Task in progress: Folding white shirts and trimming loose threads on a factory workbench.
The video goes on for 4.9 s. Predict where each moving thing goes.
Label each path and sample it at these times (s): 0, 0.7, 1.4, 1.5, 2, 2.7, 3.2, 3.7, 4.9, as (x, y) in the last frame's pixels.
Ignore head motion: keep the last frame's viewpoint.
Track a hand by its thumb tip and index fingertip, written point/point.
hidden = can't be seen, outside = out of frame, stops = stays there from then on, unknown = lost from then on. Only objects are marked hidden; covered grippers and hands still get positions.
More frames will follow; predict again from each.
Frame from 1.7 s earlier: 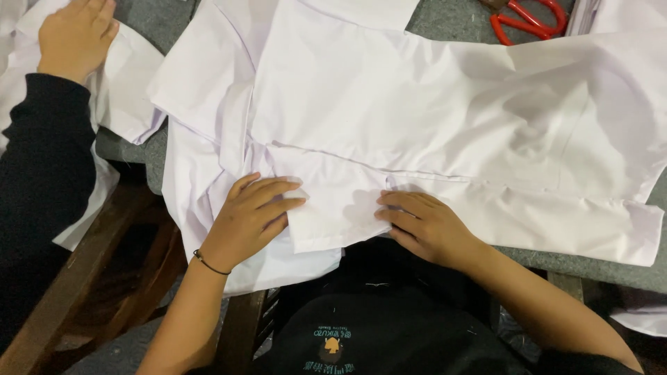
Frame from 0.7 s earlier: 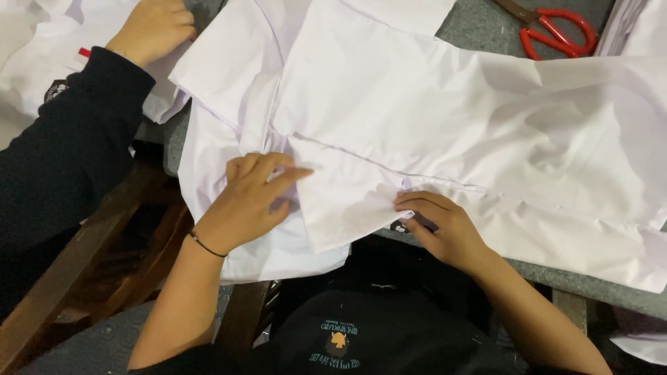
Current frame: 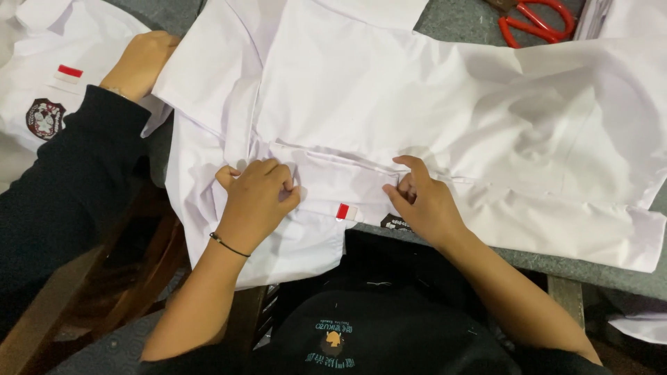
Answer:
white shirt with flag patch and black badge: (450, 161) (457, 156) (462, 158) (460, 159) (462, 160) (459, 178) (454, 175) (454, 174) (466, 173)
left hand: (294, 190)/(287, 192) (351, 195)/(359, 160) (304, 7)/outside (309, 4)/outside outside/(284, 6) (280, 99)/(242, 125) (287, 116)/(244, 139) (280, 70)/(253, 77) (283, 115)/(259, 91)
right hand: (391, 191)/(398, 169) (406, 232)/(401, 195) outside outside outside outside/(658, 196) (634, 184)/(636, 173) outside (666, 181)/outside

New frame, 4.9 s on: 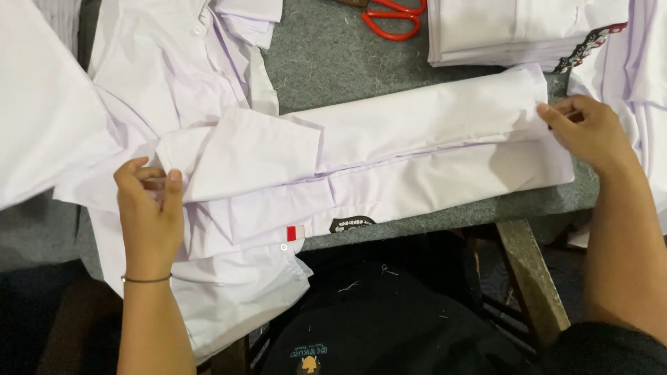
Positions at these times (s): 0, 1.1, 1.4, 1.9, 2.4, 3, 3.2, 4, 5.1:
white shirt with flag patch and black badge: (371, 164) (366, 182) (365, 181) (366, 179) (362, 179) (362, 179) (363, 177) (365, 177) (369, 175)
left hand: (175, 176)/(144, 162) (185, 270)/(189, 248) (175, 168)/(150, 157) (175, 154)/(168, 147) (208, 161)/(191, 137) (318, 173)/(299, 141) stops
right hand: (540, 108)/(553, 124) (560, 140)/(568, 138) (536, 96)/(558, 129) (532, 92)/(547, 106) (469, 117)/(473, 101) (509, 118)/(537, 98) (490, 117)/(518, 83) (426, 156)/(430, 114) (542, 85)/(494, 96)

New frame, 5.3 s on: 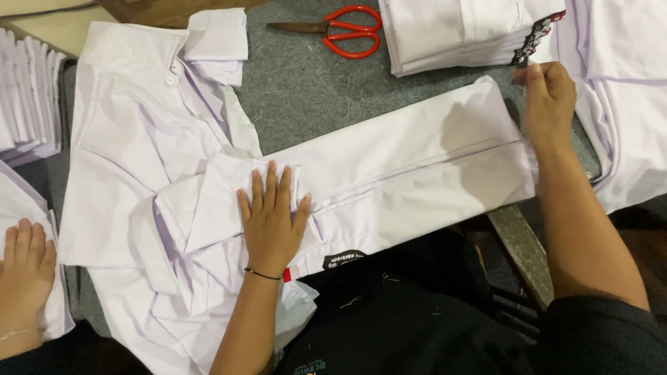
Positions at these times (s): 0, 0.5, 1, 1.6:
right hand: (532, 69)/(519, 80) (507, 96)/(483, 89) (506, 80)/(500, 76) (353, 178)/(347, 143)

